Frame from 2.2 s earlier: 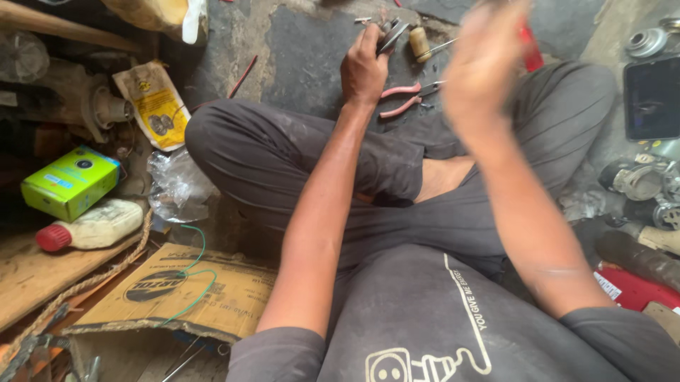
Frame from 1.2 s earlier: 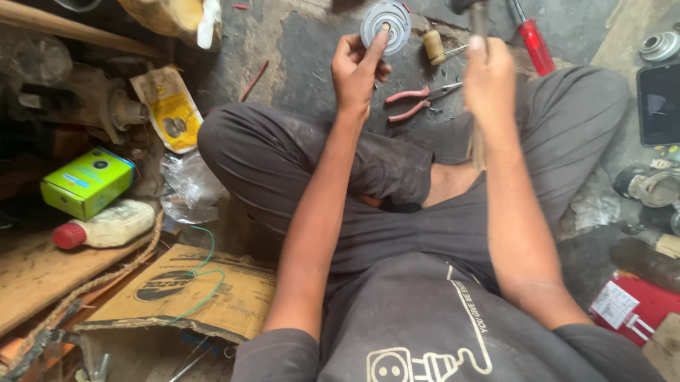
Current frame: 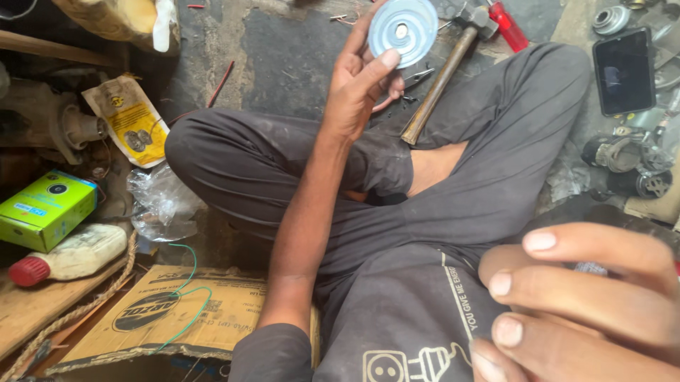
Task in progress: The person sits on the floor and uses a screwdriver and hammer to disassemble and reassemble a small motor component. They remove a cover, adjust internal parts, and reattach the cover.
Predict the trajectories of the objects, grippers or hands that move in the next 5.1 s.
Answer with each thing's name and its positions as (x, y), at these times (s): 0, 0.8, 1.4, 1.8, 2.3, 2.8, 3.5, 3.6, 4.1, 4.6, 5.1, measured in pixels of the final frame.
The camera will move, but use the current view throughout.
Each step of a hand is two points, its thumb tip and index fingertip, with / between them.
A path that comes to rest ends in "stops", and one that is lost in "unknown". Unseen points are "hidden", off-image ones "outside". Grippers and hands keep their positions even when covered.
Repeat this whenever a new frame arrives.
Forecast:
round metal motor component with blue-grey cover: (403, 32) (421, 54) (421, 52) (421, 54) (415, 52) (403, 58) (403, 59) (401, 60) (413, 51) (409, 53) (418, 47)
left hand: (391, 58)/(382, 5) (409, 74)/(412, 18) (418, 67)/(417, 40) (415, 59)/(411, 43) (405, 59)/(398, 40) (396, 61)/(393, 54) (396, 59)/(392, 50) (394, 59)/(390, 52) (380, 51)/(382, 51) (391, 45)/(390, 28) (414, 79)/(406, 17)
right hand: (479, 333)/(526, 337) (411, 96)/(434, 20) (409, 83)/(427, 26) (405, 85)/(425, 29) (406, 75)/(428, 22) (400, 82)/(419, 28) (401, 83)/(419, 30) (400, 81)/(418, 30) (401, 71)/(426, 24) (403, 75)/(423, 23) (434, 63)/(418, 31)

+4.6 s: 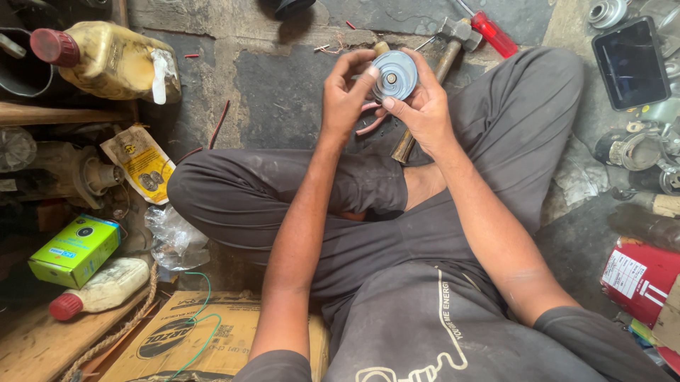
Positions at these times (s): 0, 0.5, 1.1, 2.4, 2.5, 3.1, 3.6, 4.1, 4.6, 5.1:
round metal motor component with blue-grey cover: (392, 76) (401, 70) (339, 60) (390, 80) (405, 87) (416, 73) (413, 80) (398, 93) (329, 68) (347, 77)
small screwdriver with wooden handle: (382, 49) (382, 49) (382, 49) (382, 49) (382, 49) (382, 49) (382, 49) (382, 49) (382, 49) (353, 44)
left hand: (374, 70)/(372, 54) (398, 103)/(384, 44) (306, 48)/(341, 30) (380, 103)/(387, 49) (377, 102)/(394, 65) (351, 69)/(358, 48) (388, 96)/(375, 46) (412, 123)/(386, 54) (363, 77)/(322, 34) (377, 88)/(337, 41)
right hand: (386, 100)/(403, 47) (417, 84)/(401, 53) (379, 110)/(376, 89) (445, 58)/(402, 56) (450, 53)/(400, 53) (480, 48)/(414, 36) (480, 53)/(409, 42) (451, 58)/(394, 59) (399, 84)/(400, 68) (387, 49)/(394, 40)

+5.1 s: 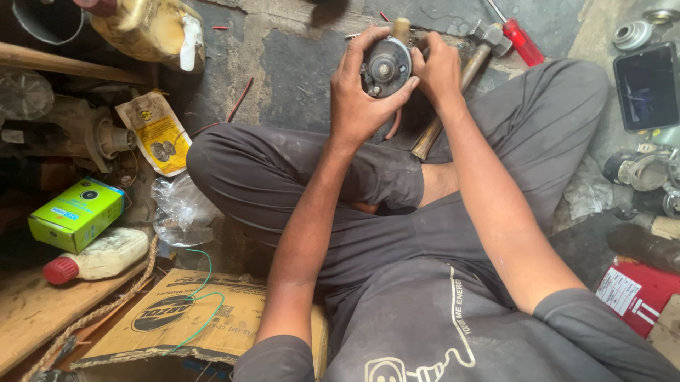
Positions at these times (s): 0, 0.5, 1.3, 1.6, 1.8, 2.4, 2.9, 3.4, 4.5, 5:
round metal motor component with blue-grey cover: (386, 67) (385, 63) (402, 93) (414, 121) (421, 150) (417, 115) (414, 112) (416, 110) (411, 114) (404, 99)
small screwdriver with wooden handle: (403, 32) (447, 94) (434, 105) (442, 128) (450, 157) (461, 127) (466, 128) (466, 125) (453, 128) (448, 114)
left hand: (414, 81)/(383, 29) (412, 78)/(384, 28) (410, 108)/(414, 59) (418, 145)/(435, 96) (413, 182)/(444, 134) (430, 141)/(431, 87) (430, 131)/(419, 82) (432, 128)/(421, 79) (426, 140)/(423, 86) (429, 123)/(416, 68)
right hand: (413, 48)/(422, 41) (463, 68)/(465, 44) (429, 105)/(424, 97) (448, 130)/(433, 125) (457, 153)/(447, 155) (462, 142)/(463, 133) (448, 134)/(454, 133) (447, 131)/(453, 128) (452, 135)/(450, 125) (455, 117)/(451, 109)

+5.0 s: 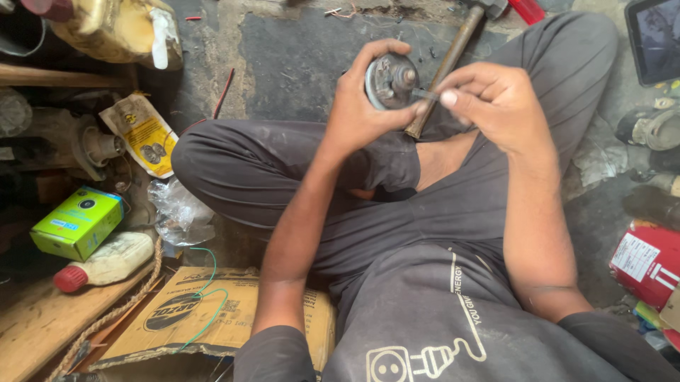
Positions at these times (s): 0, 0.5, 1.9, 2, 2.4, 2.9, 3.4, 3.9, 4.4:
round metal motor component with blue-grey cover: (391, 82) (357, 51) (426, 68) (428, 67) (447, 73) (448, 85) (442, 98) (443, 94) (444, 90)
small screwdriver with wooden handle: (433, 97) (411, 45) (397, 45) stops
left hand: (420, 106)/(401, 47) (375, 61)/(343, 19) (401, 77)/(411, 70) (401, 77)/(415, 66) (409, 98)/(423, 70) (421, 110)/(421, 85) (423, 85)/(425, 68) (415, 77)/(422, 69) (415, 77)/(424, 66)
right hand: (448, 96)/(444, 88) (427, 46)/(439, 2) (412, 96)/(423, 35) (412, 96)/(425, 34) (416, 117)/(453, 33) (435, 140)/(448, 41) (496, 49)/(418, 85) (488, 44)/(422, 86) (483, 43)/(424, 87)

